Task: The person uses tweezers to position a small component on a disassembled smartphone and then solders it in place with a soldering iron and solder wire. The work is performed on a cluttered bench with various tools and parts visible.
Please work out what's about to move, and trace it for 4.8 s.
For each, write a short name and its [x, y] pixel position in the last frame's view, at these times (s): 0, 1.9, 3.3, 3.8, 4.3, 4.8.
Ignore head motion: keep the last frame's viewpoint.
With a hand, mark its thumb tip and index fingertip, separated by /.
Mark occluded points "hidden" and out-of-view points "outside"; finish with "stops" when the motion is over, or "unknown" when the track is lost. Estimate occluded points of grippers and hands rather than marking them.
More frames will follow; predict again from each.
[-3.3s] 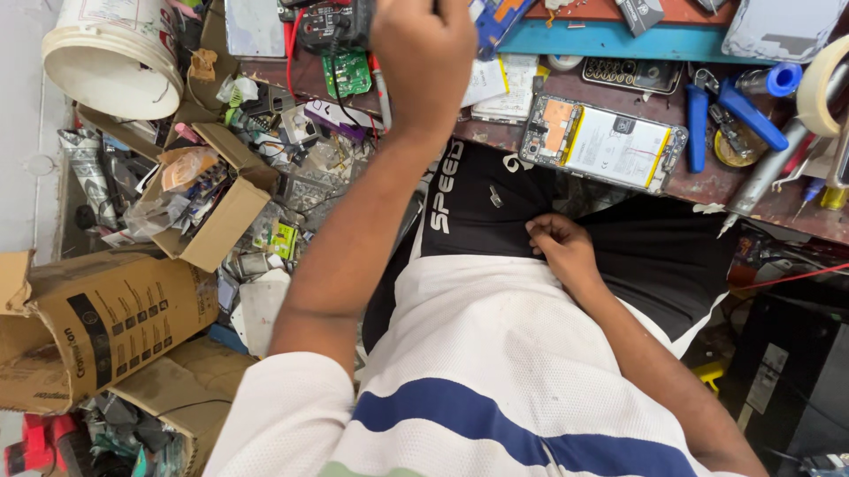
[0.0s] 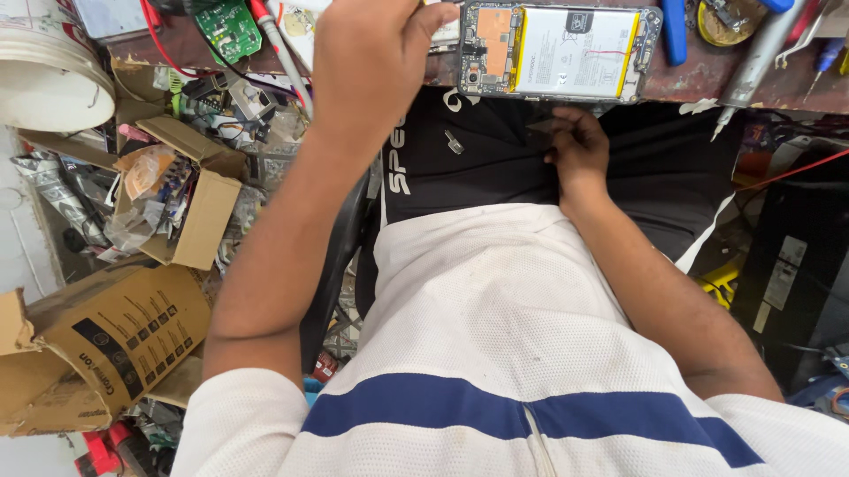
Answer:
disassembled smartphone with exposed battery: [560, 53] [570, 75] [567, 64] [606, 75] [605, 86] [603, 92]
small black phone component: [541, 127] hidden hidden [560, 31] hidden hidden
right hand: [549, 121]/[547, 91] [631, 83]/[643, 21] [595, 52]/[588, 24] [663, 68]/[658, 35] [639, 69]/[634, 54] [632, 71]/[631, 58]

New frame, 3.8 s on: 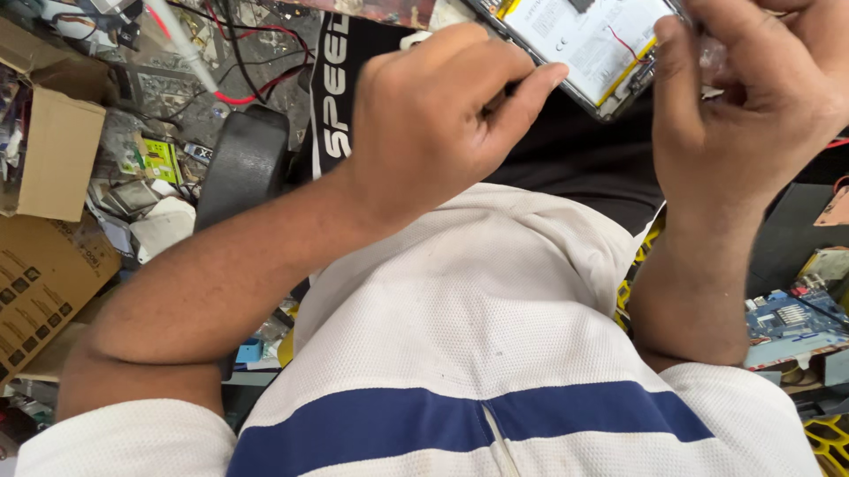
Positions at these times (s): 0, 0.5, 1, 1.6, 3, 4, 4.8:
disassembled smartphone with exposed battery: [584, 40] [624, 53] [620, 51] [626, 44] [646, 82] [652, 72] [678, 29]
small black phone component: [580, 5] hidden hidden hidden hidden hidden [628, 1]
left hand: [555, 66]/[510, 86] [588, 50]/[579, 42] [595, 38]/[610, 12] [598, 49]/[617, 28] [601, 56]/[633, 23] [608, 58]/[615, 47] [576, 23]/outside
right hand: [672, 60]/[681, 18] [645, 58]/[648, 40] [635, 58]/[640, 44] [635, 73]/[638, 53] [637, 71]/[646, 48] [638, 64]/[647, 53] [786, 92]/[823, 50]

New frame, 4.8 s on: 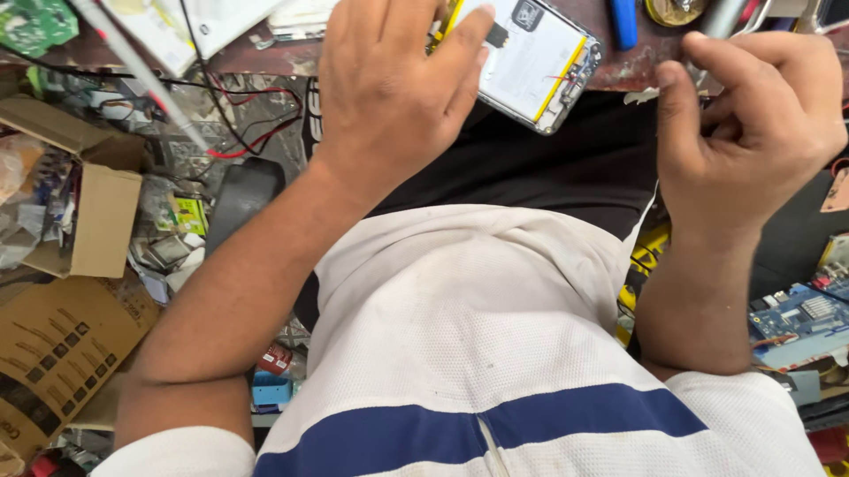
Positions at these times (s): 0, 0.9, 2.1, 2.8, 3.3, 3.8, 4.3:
disassembled smartphone with exposed battery: [515, 56] [492, 42] [492, 50] [501, 161] stops
small black phone component: [496, 36] [488, 44] [494, 43] [538, 227] [571, 295] [553, 317] [550, 317]
silver angled tweezers: hidden hidden [764, 83] [758, 255] [715, 295] [706, 293] [697, 275]
left hand: [465, 58]/[476, 15] [472, 73]/[470, 28] [465, 71]/[479, 33] [526, 234]/[527, 220] [544, 300]/[548, 295] [536, 317]/[520, 319] [534, 317]/[505, 317]
right hand: [672, 90]/[687, 51] [655, 102]/[667, 114] [770, 135]/[746, 134] [683, 262]/[692, 252] [672, 291]/[730, 259] [669, 297]/[777, 192] [652, 282]/[742, 182]

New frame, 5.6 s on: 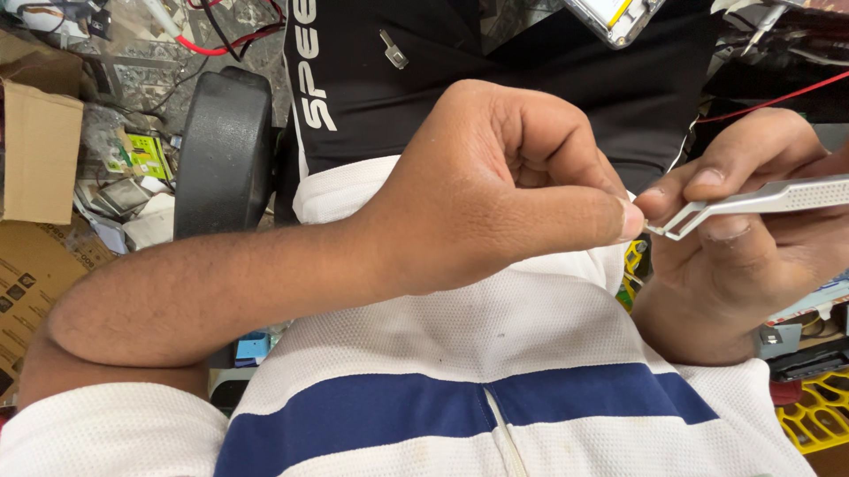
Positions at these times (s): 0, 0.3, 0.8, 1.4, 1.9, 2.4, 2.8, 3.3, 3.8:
small black phone component: [645, 224] [644, 224] [644, 222] [643, 216] [643, 211] [637, 212] [645, 207] [648, 206] [656, 198]
silver angled tweezers: [767, 200] [767, 197] [766, 194] [764, 199] [762, 192] [755, 190] [754, 172] [750, 167] [748, 167]
left hand: [626, 223]/[592, 229] [627, 225]/[591, 231] [626, 222]/[592, 228] [625, 217]/[591, 224] [622, 217]/[597, 223] [614, 217]/[587, 222] [618, 216]/[587, 224] [625, 217]/[596, 221] [633, 210]/[607, 214]
right hand: [720, 207]/[809, 122] [732, 209]/[802, 138] [730, 209]/[797, 137] [739, 203]/[734, 168] [740, 199]/[735, 162] [732, 197]/[723, 166] [726, 184]/[761, 122] [725, 182]/[789, 98] [725, 176]/[789, 86]

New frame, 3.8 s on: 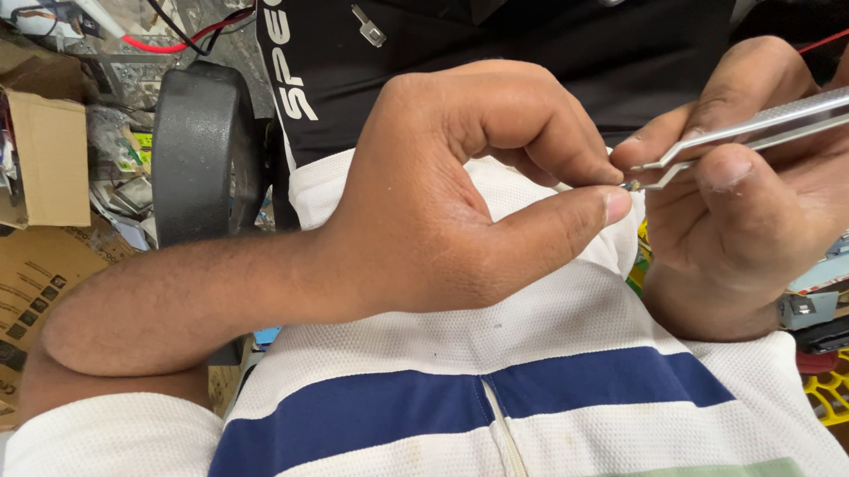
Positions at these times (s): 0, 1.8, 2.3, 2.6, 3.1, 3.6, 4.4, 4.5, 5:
left hand: [603, 200]/[575, 205] outside outside outside outside outside unknown

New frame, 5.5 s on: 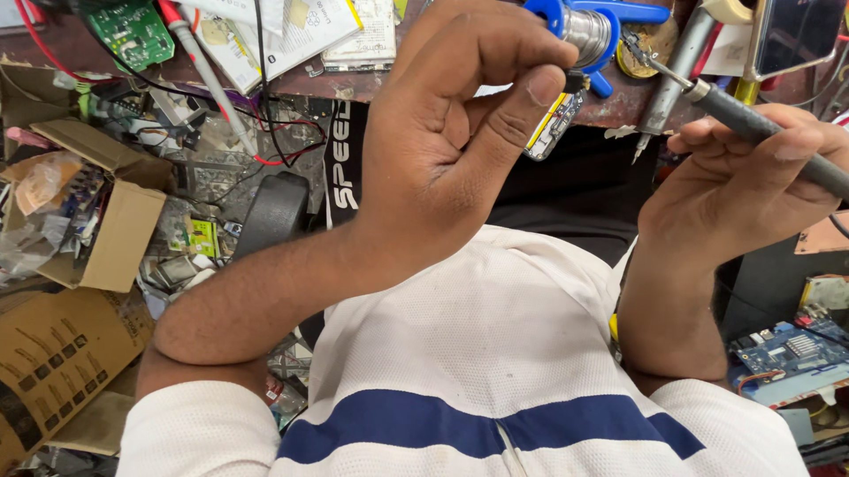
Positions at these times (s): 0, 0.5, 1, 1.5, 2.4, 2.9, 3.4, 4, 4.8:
small black phone component: [574, 81] [586, 117] [595, 144] [608, 151] stops
soldering iron with dark grey handle: [756, 129] [770, 181] [728, 203] [717, 204] [724, 203] [711, 211] [715, 213] [703, 207] [713, 211]
blue spool of solder wire: [576, 32] [599, 97] [612, 99] stops
left hand: [543, 90]/[547, 77] [549, 142]/[559, 132] [544, 169]/[553, 160] [565, 176]/[568, 169] [569, 186]/[567, 183] [570, 190]/[563, 187] [570, 194]/[563, 194] [572, 199]/[559, 203] [575, 206]/[557, 214]
right hand: [800, 148]/[764, 139] [769, 195]/[793, 148] [751, 227]/[740, 169] [747, 236]/[739, 186] [764, 227]/[737, 189] [747, 238]/[731, 193] [750, 237]/[747, 202] [734, 232]/[743, 207] [751, 240]/[721, 199]

